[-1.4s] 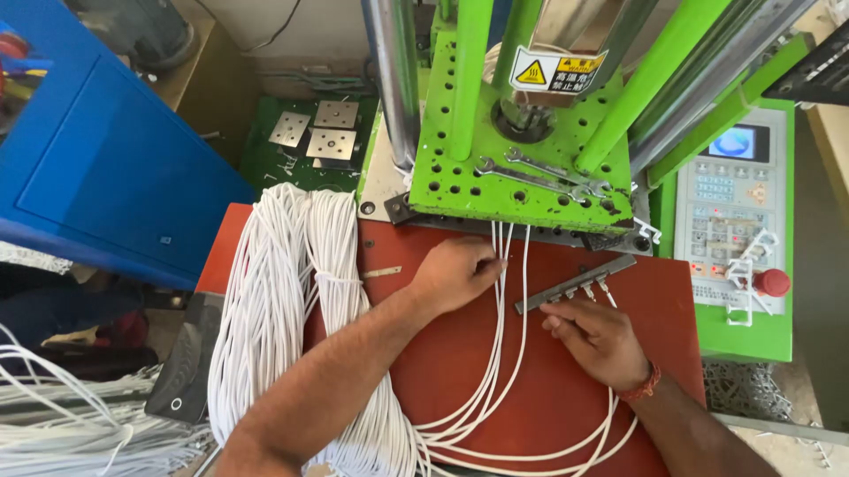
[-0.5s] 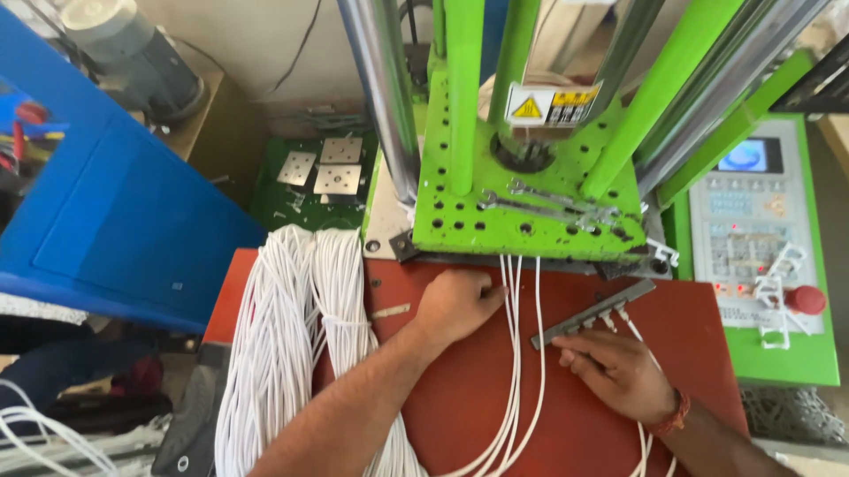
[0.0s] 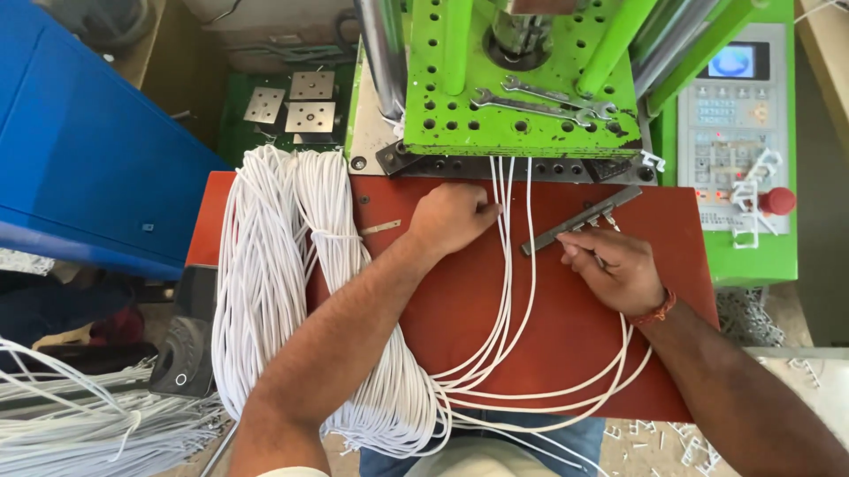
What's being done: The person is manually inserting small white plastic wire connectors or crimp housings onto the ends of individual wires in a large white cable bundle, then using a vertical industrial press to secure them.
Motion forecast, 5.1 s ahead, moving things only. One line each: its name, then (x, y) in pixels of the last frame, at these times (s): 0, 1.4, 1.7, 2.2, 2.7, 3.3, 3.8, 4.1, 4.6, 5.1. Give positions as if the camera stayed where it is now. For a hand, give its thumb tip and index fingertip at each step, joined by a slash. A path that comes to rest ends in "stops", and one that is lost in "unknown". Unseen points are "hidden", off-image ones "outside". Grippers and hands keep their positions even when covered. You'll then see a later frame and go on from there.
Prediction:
right hand: (570, 250)/(563, 237) (564, 266)/(555, 254) (566, 269)/(556, 256) (565, 270)/(555, 255) (559, 274)/(552, 260) (515, 173)/(523, 125) (490, 100)/(491, 94) (521, 87)/(519, 72) (633, 209)/(625, 200) (531, 60)/(514, 56)

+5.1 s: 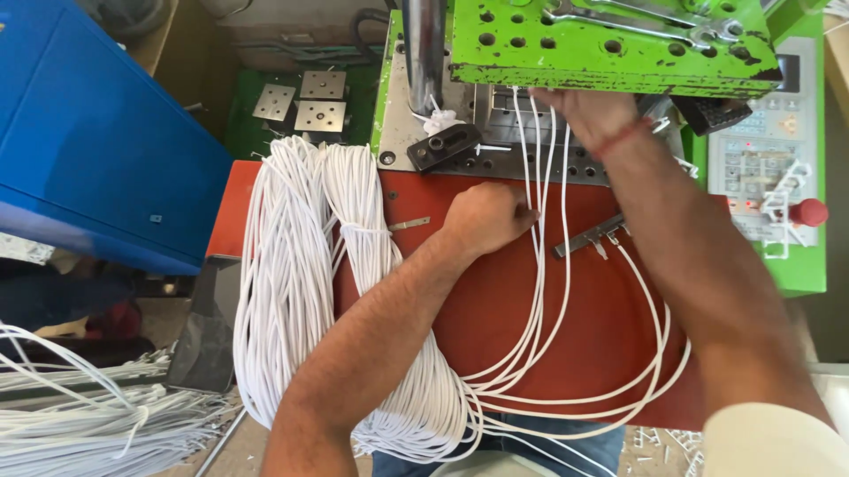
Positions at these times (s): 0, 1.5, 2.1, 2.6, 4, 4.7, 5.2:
slotted metal jig bar: (597, 233) (597, 233) (597, 233) (597, 233) (589, 201) (600, 195) (616, 190)
slotted metal jig bar: hidden hidden (630, 136) (653, 135) (528, 224) stops
bunch of four white cables: (547, 272) (541, 283) (530, 283) (544, 326) hidden hidden hidden
bunch of three white cables: (659, 355) (659, 355) (659, 355) (659, 355) (648, 368) stops
left hand: (534, 218)/(517, 216) (548, 197)/(507, 213) (554, 183)/(547, 179) (562, 203)/(560, 232) (626, 308)/(629, 304) (616, 271)/(620, 294) (617, 274)/(619, 296)
right hand: (573, 55)/(553, 52) (580, 75)/(579, 73) (622, 158)/(633, 155) (642, 153)/(659, 144) (617, 207)/(619, 188) (622, 205)/(631, 190) (638, 199)/(645, 188)

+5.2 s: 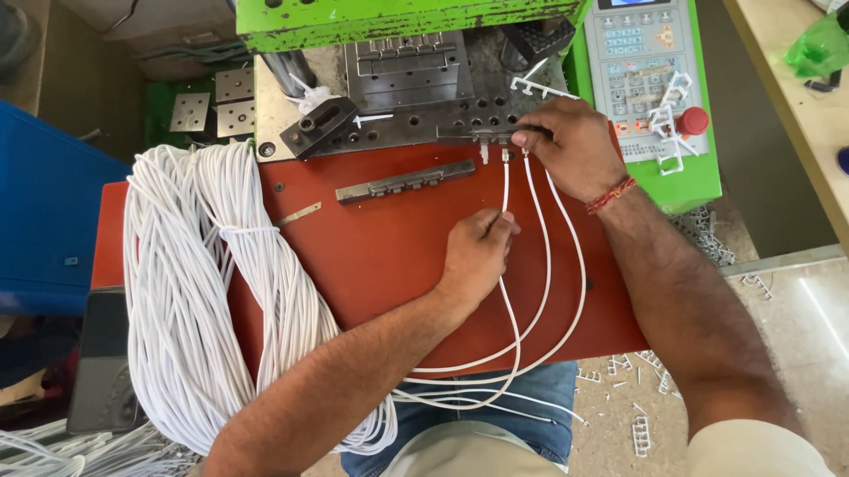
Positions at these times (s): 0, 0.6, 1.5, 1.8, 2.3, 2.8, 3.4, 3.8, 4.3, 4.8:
slotted metal jig bar: (494, 133) (493, 134) (475, 140) (457, 146) hidden hidden hidden hidden hidden hidden
bunch of three white cables: (545, 294) (547, 293) (548, 291) (556, 291) (472, 231) (444, 234) (454, 239) (454, 237) (455, 242) (446, 269)
left hand: (508, 214)/(516, 236) (504, 212)/(516, 233) (539, 220)/(539, 203) (534, 205)/(565, 230) (456, 88)/(468, 115) (444, 75)/(456, 98) (441, 85)/(462, 110) (418, 72)/(403, 62) (422, 82)/(406, 55) (439, 163)/(421, 97)
right hand: (514, 137)/(521, 126) (514, 141)/(521, 127) (501, 143)/(508, 126) (483, 147)/(489, 128) (433, 36)/(442, 25) (418, 33)/(421, 23) (447, 37)/(447, 22) (451, 37)/(453, 27) (441, 50)/(449, 40) (456, 71)/(482, 28)

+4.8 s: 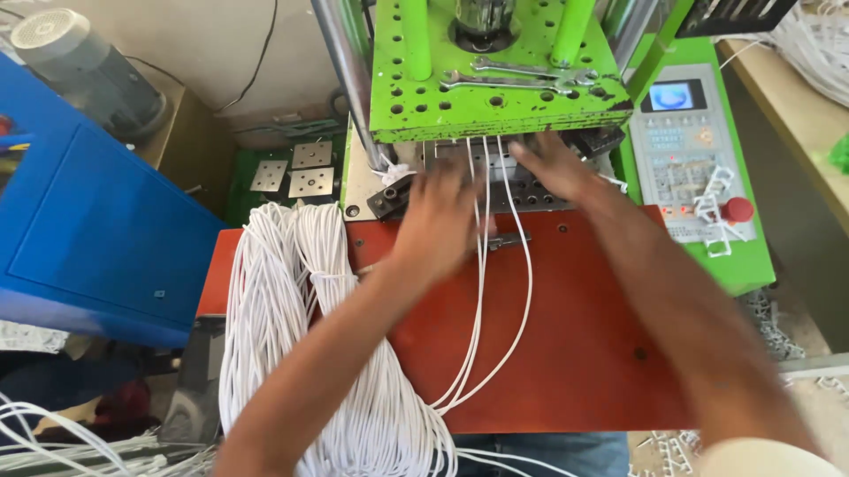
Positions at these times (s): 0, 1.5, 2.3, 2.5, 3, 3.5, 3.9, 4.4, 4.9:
slotted metal jig bar: (496, 242) (496, 242) (496, 242) (496, 242) (496, 242) (496, 242) (496, 242) (478, 240) (569, 244)
pair of white cables: (517, 462) (517, 462) (517, 462) outside outside (673, 418) (614, 360) (588, 341) (603, 379)
left hand: (491, 224)/(479, 168) (439, 400)/(443, 372) outside outside outside outside (566, 436)/(570, 428) (421, 254)/(419, 249) (571, 240)/(583, 231)

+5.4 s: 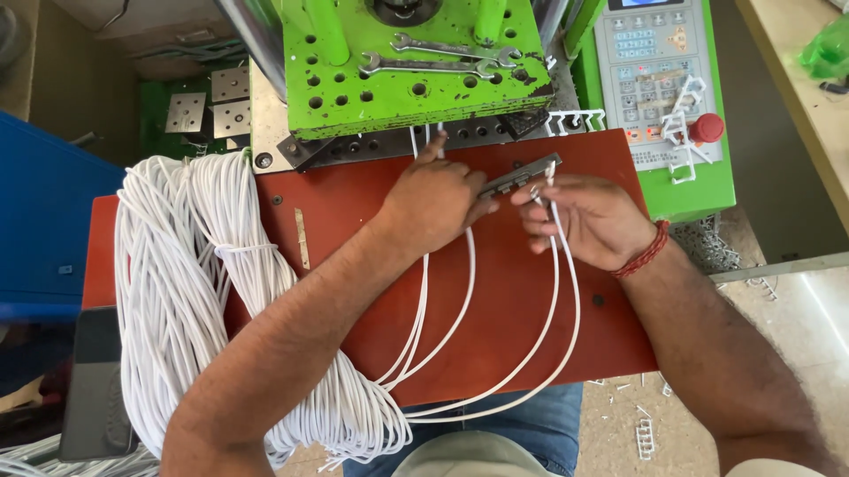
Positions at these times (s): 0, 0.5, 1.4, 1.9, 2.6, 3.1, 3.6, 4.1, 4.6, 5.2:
bunch of three white cables: (435, 289) (435, 289) (435, 289) (435, 289) (435, 289) (435, 289) (437, 269) (423, 271) (431, 268) (436, 266)
left hand: (493, 206)/(471, 193) (472, 228)/(459, 210) (472, 228)/(455, 211) (474, 229)/(458, 209) (477, 231)/(458, 213) (475, 200)/(453, 190) (430, 128)/(432, 121) (417, 123)/(417, 135) (424, 125)/(430, 139) (405, 117)/(425, 129)
right hand: (556, 184)/(524, 199) (508, 220)/(506, 216) (514, 212)/(512, 202) (524, 217)/(524, 201) (517, 208)/(511, 198) (523, 191)/(533, 177) (557, 169)/(561, 171) (551, 177)/(553, 180) (549, 180)/(550, 184) (548, 183)/(549, 185)

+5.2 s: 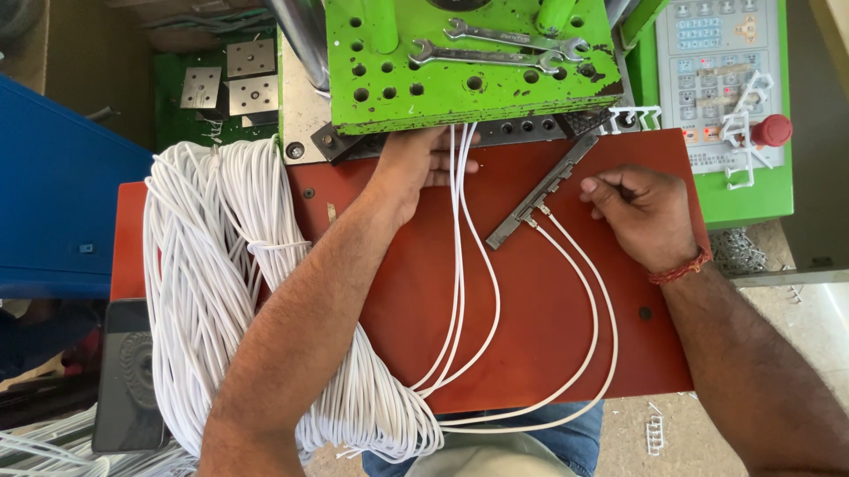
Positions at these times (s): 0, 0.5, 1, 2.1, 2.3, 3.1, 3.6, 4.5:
left hand: (443, 112)/(461, 125) (437, 105)/(436, 106) (443, 104)/(453, 110) (469, 123)/(464, 132) (469, 123)/(465, 132) (469, 123)/(465, 131) stops

